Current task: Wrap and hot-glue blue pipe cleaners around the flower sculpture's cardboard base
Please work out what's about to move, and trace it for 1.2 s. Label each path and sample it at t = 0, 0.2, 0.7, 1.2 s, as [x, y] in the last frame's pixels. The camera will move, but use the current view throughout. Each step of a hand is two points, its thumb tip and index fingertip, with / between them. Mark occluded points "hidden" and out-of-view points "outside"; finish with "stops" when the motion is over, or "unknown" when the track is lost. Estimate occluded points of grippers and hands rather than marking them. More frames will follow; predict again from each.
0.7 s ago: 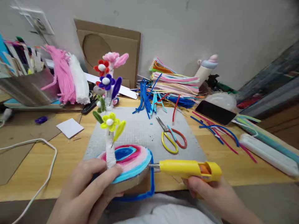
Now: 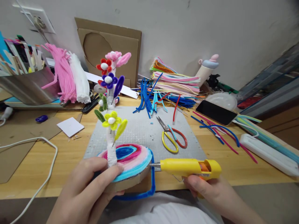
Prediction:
yellow hot glue gun: [192, 169] [193, 169] [193, 169] [204, 173]
right hand: [182, 173]/[194, 190] [182, 174]/[195, 187] [182, 174]/[189, 182] [193, 182]/[195, 180]

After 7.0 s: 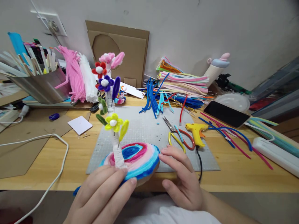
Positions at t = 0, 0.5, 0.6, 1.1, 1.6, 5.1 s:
right hand: [166, 180]/[159, 157] [168, 180]/[156, 160] [168, 180]/[156, 161] [169, 188]/[155, 172] [168, 188]/[154, 170] [158, 175]/[149, 178]

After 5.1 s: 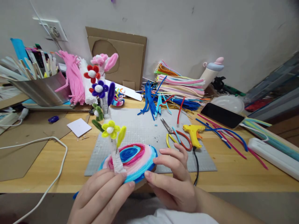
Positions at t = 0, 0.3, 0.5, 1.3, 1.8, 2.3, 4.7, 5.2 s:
pipe cleaner flower sculpture on round base: [120, 154] [121, 152] [122, 150] [131, 140] [132, 142] [130, 129] [132, 120] [132, 120]
yellow hot glue gun: [194, 134] [194, 134] [194, 134] [194, 134] [194, 134] [194, 134] hidden [271, 122]
long dark blue pipe cleaner: [140, 178] [139, 177] [142, 175] [142, 173] [134, 184] [143, 154] [125, 167] [125, 167]
right hand: [156, 176]/[146, 179] [152, 179]/[141, 178] [151, 176]/[143, 172] [162, 164]/[146, 167] [164, 166]/[149, 170] [162, 155]/[153, 149] unknown

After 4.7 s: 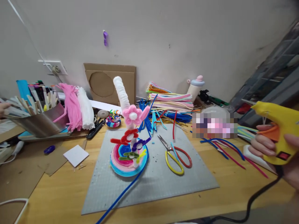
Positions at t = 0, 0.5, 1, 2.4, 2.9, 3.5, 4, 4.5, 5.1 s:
pipe cleaner flower sculpture on round base: [129, 144] [129, 144] [129, 144] [129, 144] [129, 144] [129, 144] [129, 144] [131, 147] [141, 172]
yellow hot glue gun: hidden [251, 136] [200, 167] [194, 134] [191, 129] [190, 130] [172, 150] [159, 154] [183, 182]
long dark blue pipe cleaner: [121, 196] [121, 196] [121, 196] [121, 196] [121, 196] [121, 196] [121, 196] outside outside
long translucent glue stick: hidden hidden [179, 195] hidden [191, 204] [209, 207] [234, 200] [214, 176] [265, 205]

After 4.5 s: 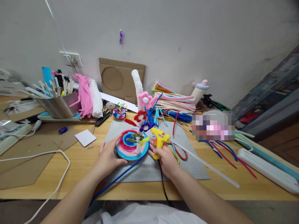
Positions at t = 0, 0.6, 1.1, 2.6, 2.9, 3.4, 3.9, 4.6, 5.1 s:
pipe cleaner flower sculpture on round base: [135, 134] [144, 150] [145, 144] [144, 142] [144, 142] [145, 143] [146, 144] [149, 143] [150, 144]
yellow hot glue gun: [160, 139] [177, 158] [180, 154] [187, 175] [188, 175] [190, 171] [198, 170] [183, 182] [182, 183]
long dark blue pipe cleaner: [116, 179] [136, 197] [141, 180] [143, 174] [143, 174] [144, 176] [145, 177] [145, 180] [146, 182]
long translucent glue stick: [205, 164] [241, 182] [240, 190] [250, 198] [251, 199] [253, 189] [257, 188] [236, 205] [236, 203]
left hand: [126, 158]/[122, 136] [123, 179]/[121, 156] [127, 170]/[137, 161] [131, 165]/[135, 155] [130, 166]/[135, 156] [132, 167]/[135, 158] [132, 168]/[137, 158] [134, 164]/[140, 157] [136, 167]/[143, 160]
right hand: [153, 149]/[154, 140] [172, 178]/[165, 158] [173, 166]/[170, 154] [176, 178]/[176, 178] [177, 177]/[178, 176] [181, 173]/[181, 176] [187, 174]/[186, 172] [173, 189]/[175, 193] [170, 189]/[181, 196]

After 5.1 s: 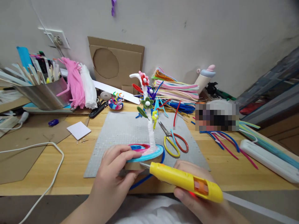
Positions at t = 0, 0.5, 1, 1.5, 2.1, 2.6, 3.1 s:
yellow hot glue gun: [185, 181] [191, 181] [197, 183] [190, 184] [196, 182] [199, 182] [203, 197]
long translucent glue stick: [252, 208] [257, 210] [260, 216] [253, 215] [258, 215] [263, 214] hidden
right hand: [171, 189]/[182, 194] [176, 184]/[188, 194] [181, 187]/[188, 192] [176, 191]/[183, 193] [180, 184]/[193, 194] [181, 182]/[196, 194] [192, 189]/[208, 194]

